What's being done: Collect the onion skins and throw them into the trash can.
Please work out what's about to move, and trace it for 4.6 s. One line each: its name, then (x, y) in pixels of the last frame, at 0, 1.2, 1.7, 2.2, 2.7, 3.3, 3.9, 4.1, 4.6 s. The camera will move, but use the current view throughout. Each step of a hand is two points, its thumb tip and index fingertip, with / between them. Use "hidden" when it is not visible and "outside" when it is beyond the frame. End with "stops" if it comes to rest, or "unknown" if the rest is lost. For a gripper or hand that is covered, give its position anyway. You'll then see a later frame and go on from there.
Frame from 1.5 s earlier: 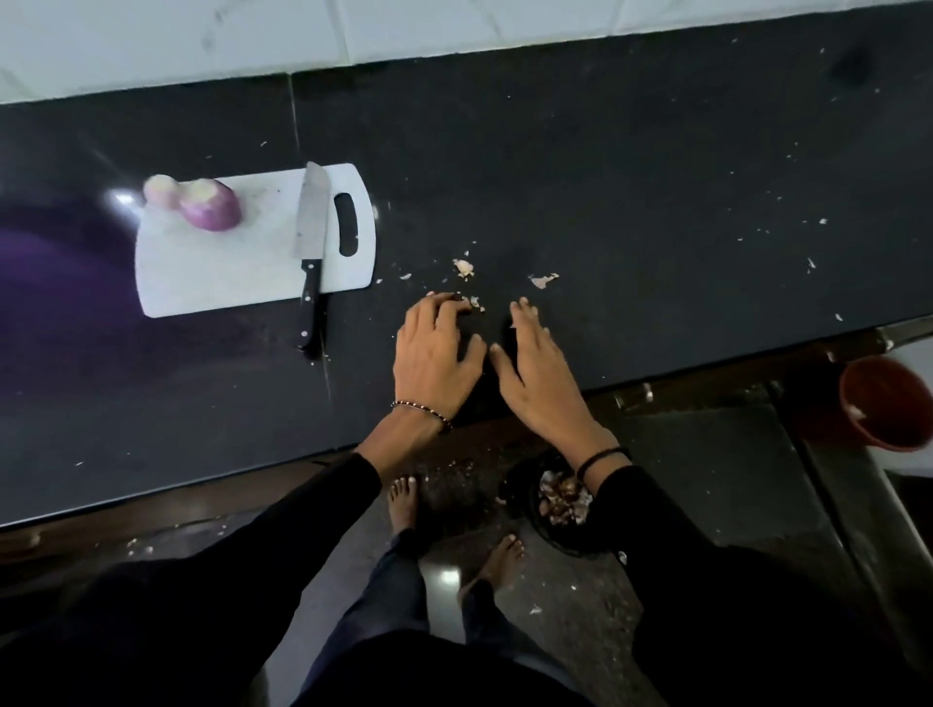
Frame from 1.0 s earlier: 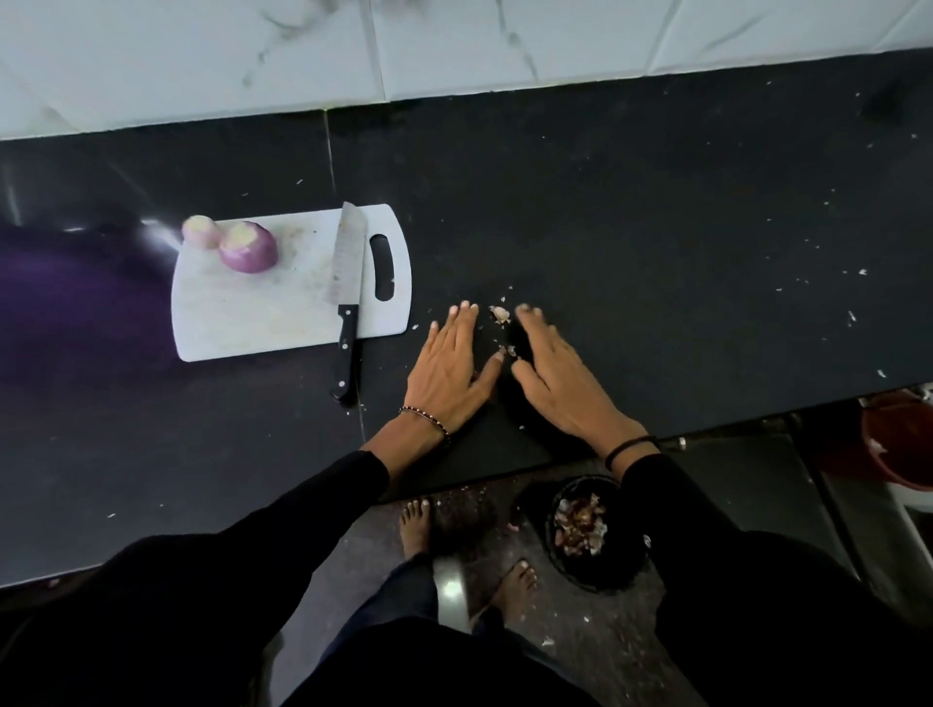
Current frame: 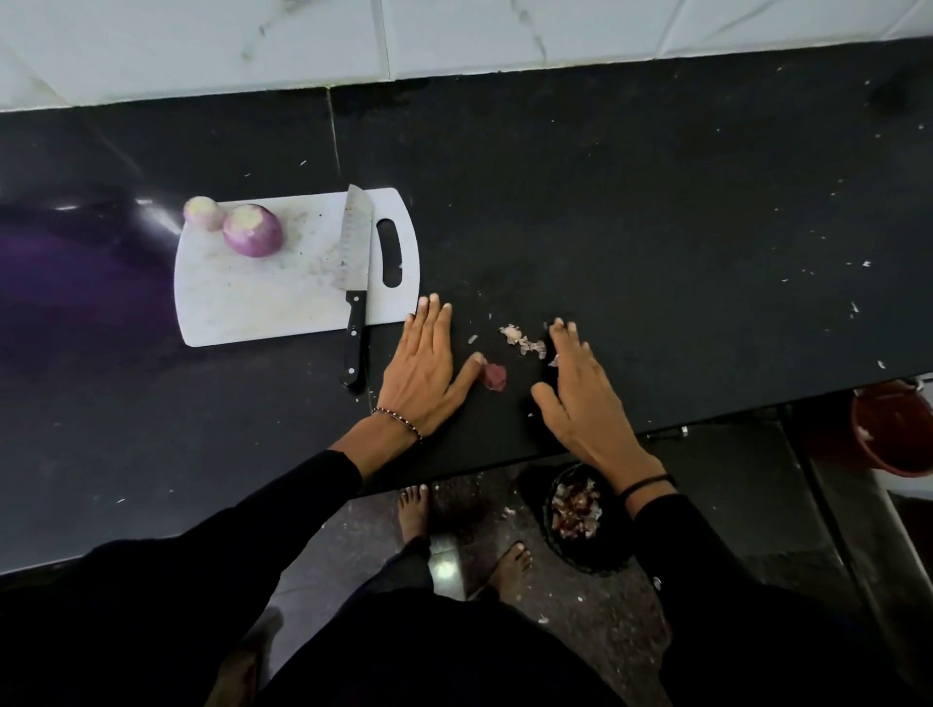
pile of onion skins: (512, 354) (503, 362) (510, 377) (502, 368) (504, 386) (493, 386) (492, 374) hidden hidden
left hand: (479, 354)/(441, 308) (494, 393)/(492, 325) (484, 398)/(487, 331) (473, 384)/(476, 320) (474, 390)/(487, 327) (469, 386)/(488, 331) (473, 373)/(493, 334) stops
right hand: (535, 378)/(557, 325) (507, 380)/(522, 329) (510, 396)/(546, 345) (508, 383)/(543, 333) (530, 412)/(566, 360) (482, 406)/(505, 344) (509, 426)/(492, 390) (510, 426)/(498, 404) (514, 417)/(503, 416)

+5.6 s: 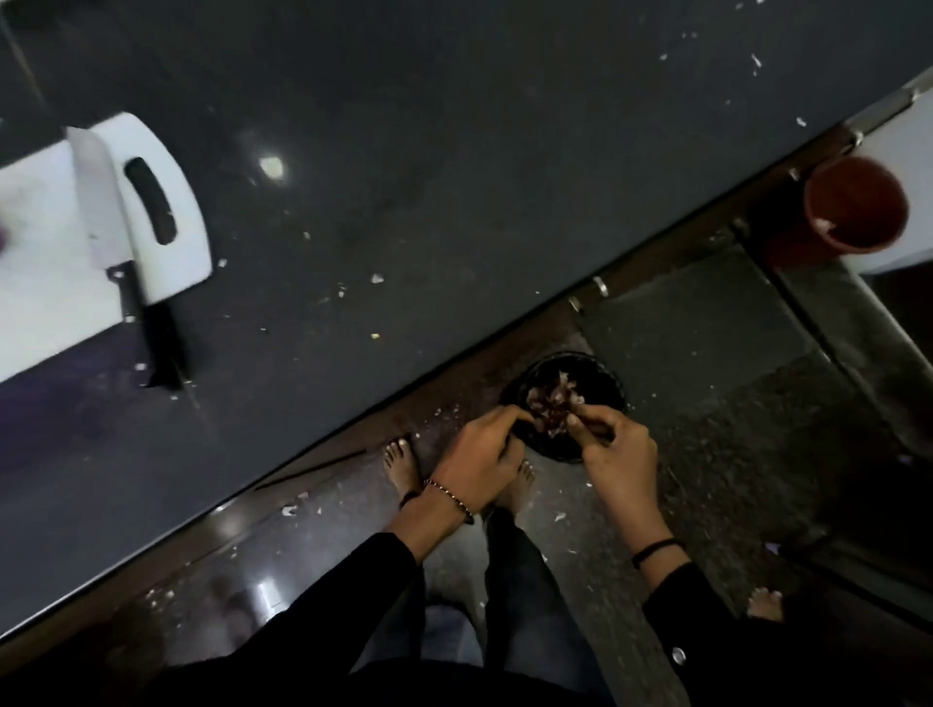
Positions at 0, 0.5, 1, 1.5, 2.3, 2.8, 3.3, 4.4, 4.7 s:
pile of onion skins: (561, 423) (582, 411) (586, 405) (588, 408) hidden hidden hidden hidden hidden
left hand: (514, 437)/(531, 422) (556, 432)/(559, 415) (565, 422)/(563, 412) (572, 435)/(577, 421) (506, 394)/(509, 370) (298, 357)/(295, 334) (268, 305)/(225, 260) (261, 332)/(251, 273) (234, 311)/(204, 260)
right hand: (571, 417)/(572, 410) (603, 418)/(603, 418) (612, 418)/(606, 416) (596, 431)/(602, 428) (521, 399)/(521, 394) (371, 335)/(383, 269) (298, 288)/(287, 213) (316, 343)/(304, 261) (322, 350)/(364, 281)

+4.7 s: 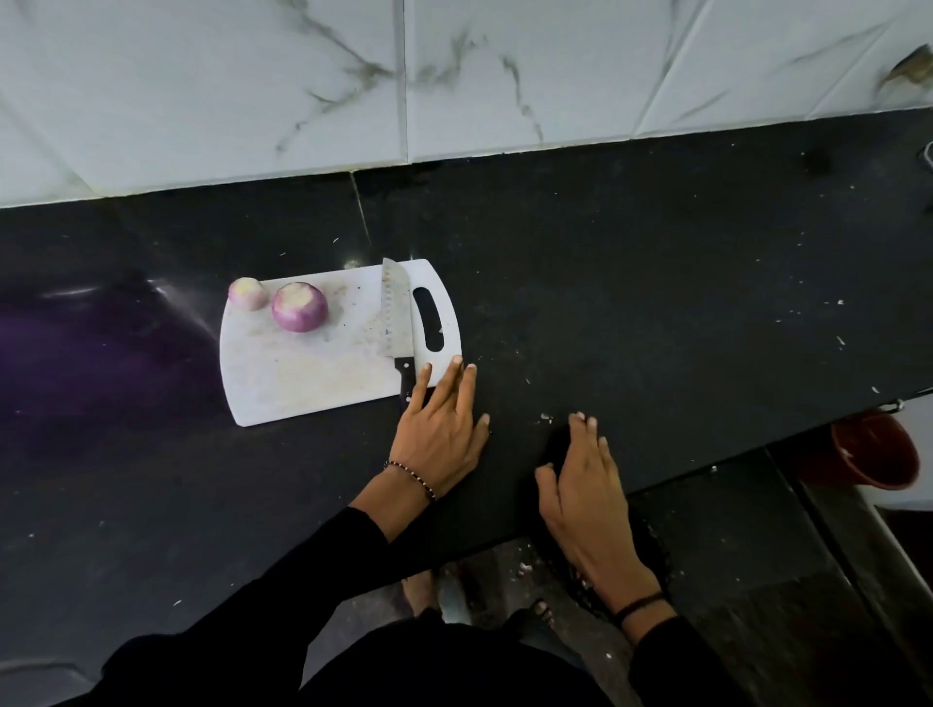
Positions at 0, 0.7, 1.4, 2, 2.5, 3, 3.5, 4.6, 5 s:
small onion skin flakes: (545, 418) (545, 418) (545, 418) (545, 418) (545, 418) (518, 418) (533, 438) stops
left hand: (482, 413)/(461, 369) (444, 406)/(450, 353) (443, 400)/(449, 351) (452, 400)/(460, 356) (466, 407)/(477, 369) (505, 430)/(518, 374) (503, 469)/(530, 410) (486, 445)/(515, 396) (497, 447)/(515, 386)
right hand: (545, 461)/(575, 416) (493, 405)/(494, 371) (472, 402)/(478, 371) (485, 416)/(504, 379) (549, 438)/(551, 417) (539, 488)/(557, 434) (528, 504)/(544, 452) (538, 495)/(553, 449) (528, 456)/(542, 400)

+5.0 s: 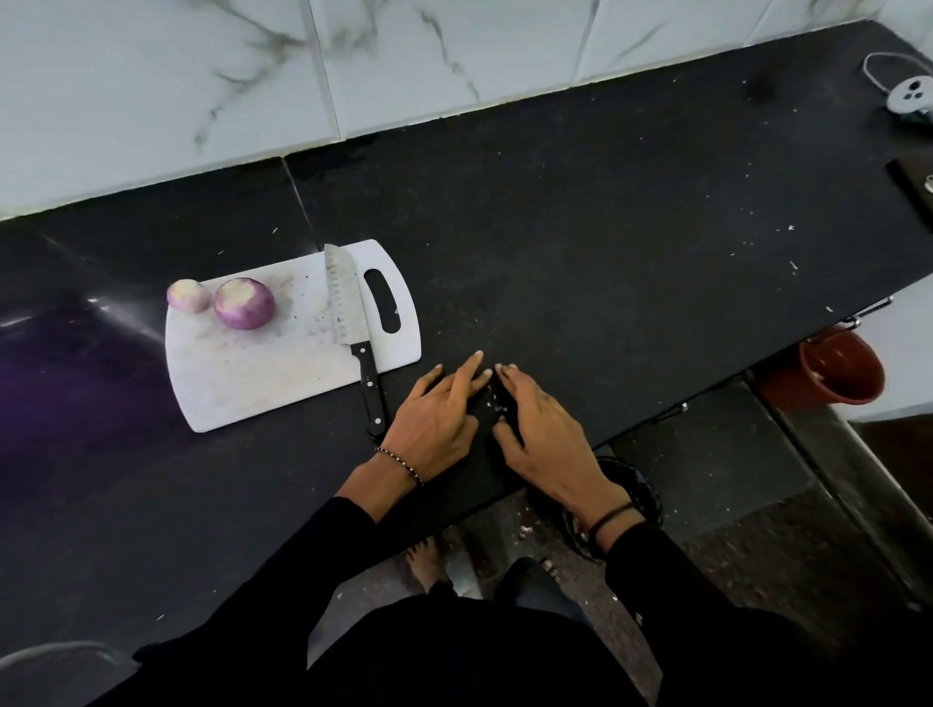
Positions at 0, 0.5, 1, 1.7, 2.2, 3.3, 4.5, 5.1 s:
small onion skin flakes: (496, 404) (497, 404) (492, 402) (489, 396) (501, 376) hidden hidden hidden
left hand: (466, 417)/(477, 354) (454, 403)/(472, 356) (450, 397)/(465, 356) (441, 397)/(455, 358) (442, 399)/(455, 361) (449, 400)/(462, 368) (498, 387)/(490, 372) (676, 492)/(668, 476)
right hand: (498, 421)/(506, 364) (515, 420)/(532, 382) (482, 426)/(499, 383) (484, 396)/(492, 391) (501, 365)/(512, 369) (545, 393)/(552, 404) (648, 472)/(642, 482) (665, 482)/(661, 496)

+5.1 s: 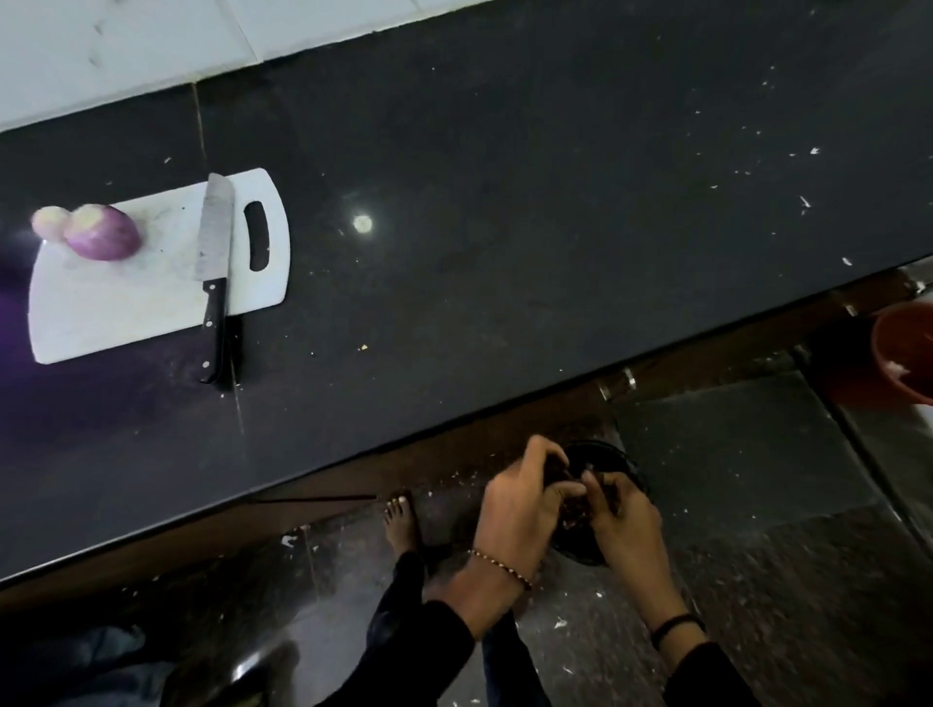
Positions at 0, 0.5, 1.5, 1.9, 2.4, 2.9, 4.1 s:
left hand: (576, 485)/(561, 464) (571, 500)/(584, 483) (470, 415)/(459, 389) (318, 379)/(317, 373) (274, 377)/(278, 373) (313, 387)/(318, 383) (505, 462)/(503, 449)
right hand: (586, 472)/(585, 488) (635, 512)/(624, 507) (480, 421)/(488, 398) (385, 396)/(397, 359) (352, 338)/(365, 338) (372, 353)/(379, 337) (547, 466)/(547, 462)

